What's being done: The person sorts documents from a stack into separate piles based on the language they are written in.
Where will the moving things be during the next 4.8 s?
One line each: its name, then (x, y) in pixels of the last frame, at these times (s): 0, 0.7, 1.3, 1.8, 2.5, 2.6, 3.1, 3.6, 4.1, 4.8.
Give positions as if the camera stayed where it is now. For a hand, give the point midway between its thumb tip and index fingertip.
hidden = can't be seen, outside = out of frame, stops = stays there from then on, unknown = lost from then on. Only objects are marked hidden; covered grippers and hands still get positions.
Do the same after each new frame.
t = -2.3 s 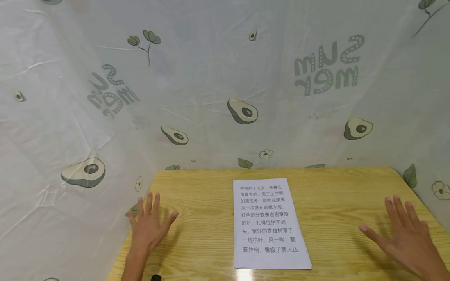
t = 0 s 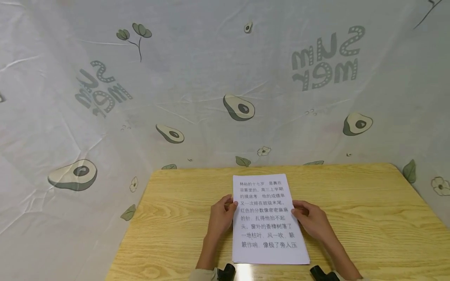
white sheet with Chinese text: (266, 215) (265, 211) (264, 210) (265, 210) (264, 208) (264, 207) (263, 203) (261, 204) (240, 206) (219, 210)
left hand: (239, 198) (239, 198) (240, 198) (245, 198) (238, 198) (238, 197) (236, 195) (233, 196) (214, 198) (195, 203)
right hand: (296, 206) (297, 204) (296, 206) (294, 204) (297, 202) (297, 201) (299, 198) (297, 197) (275, 200) (253, 202)

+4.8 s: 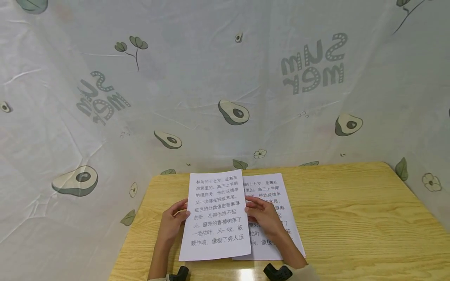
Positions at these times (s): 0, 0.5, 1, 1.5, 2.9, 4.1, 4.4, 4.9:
white sheet with Chinese text: (217, 212) (205, 214) (200, 214) stops
left hand: (193, 206) (183, 207) (178, 207) (180, 207) (211, 203) (236, 205) stops
right hand: (249, 203) (238, 205) (231, 209) (232, 210) (263, 207) (295, 209) stops

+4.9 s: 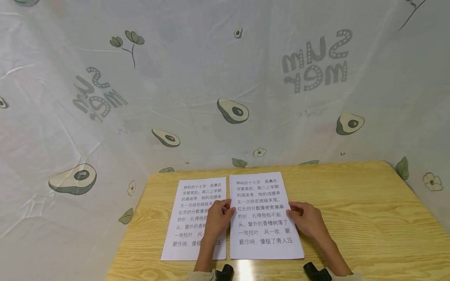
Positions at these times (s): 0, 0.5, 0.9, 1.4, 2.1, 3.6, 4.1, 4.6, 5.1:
white sheet with Chinese text: (261, 212) (262, 211) (262, 212) (261, 211) (262, 210) (262, 200) (258, 202) (243, 205) (224, 205)
left hand: (237, 204) (239, 202) (237, 203) (238, 205) (240, 203) (234, 198) (230, 198) (217, 200) (200, 202)
right hand: (293, 208) (291, 207) (293, 207) (292, 207) (290, 206) (295, 197) (291, 197) (277, 201) (259, 201)

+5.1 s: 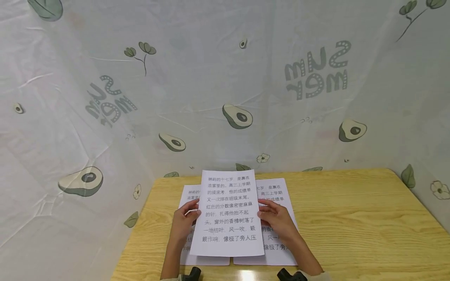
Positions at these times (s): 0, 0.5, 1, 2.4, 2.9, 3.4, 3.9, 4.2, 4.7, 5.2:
white sheet with Chinese text: (228, 209) (216, 213) (208, 215) (202, 216) stops
left hand: (204, 206) (193, 209) (186, 210) (180, 211) (181, 208) (200, 209) (221, 206) (229, 207) (236, 206) (237, 206)
right hand: (262, 206) (248, 208) (240, 210) (232, 213) (238, 214) (250, 212) (269, 210) (283, 208) (298, 207) (299, 209)

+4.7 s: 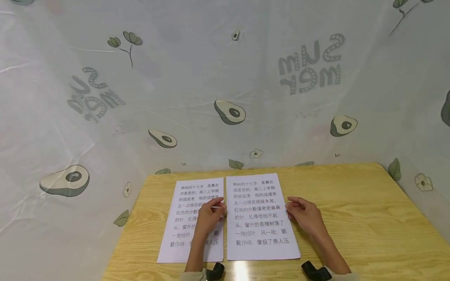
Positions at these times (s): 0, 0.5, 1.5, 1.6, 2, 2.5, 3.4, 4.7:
white sheet with Chinese text: (257, 213) (257, 213) (258, 213) (258, 213) (258, 213) (258, 212) (257, 210) (255, 204)

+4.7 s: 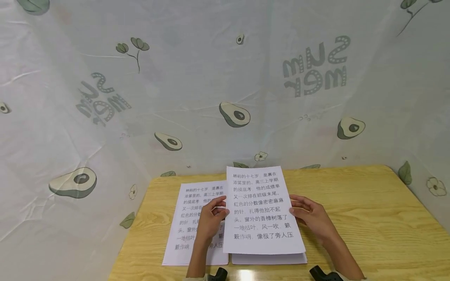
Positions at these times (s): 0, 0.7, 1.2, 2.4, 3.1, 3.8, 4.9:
white sheet with Chinese text: (259, 207) (244, 210) (235, 213) (208, 217) (201, 218) (199, 216) (201, 220)
left hand: (232, 204) (218, 207) (210, 208) (183, 212) (177, 213) (175, 213) (197, 209)
right hand: (293, 202) (279, 203) (269, 208) (239, 211) (231, 211) (229, 211) (260, 212)

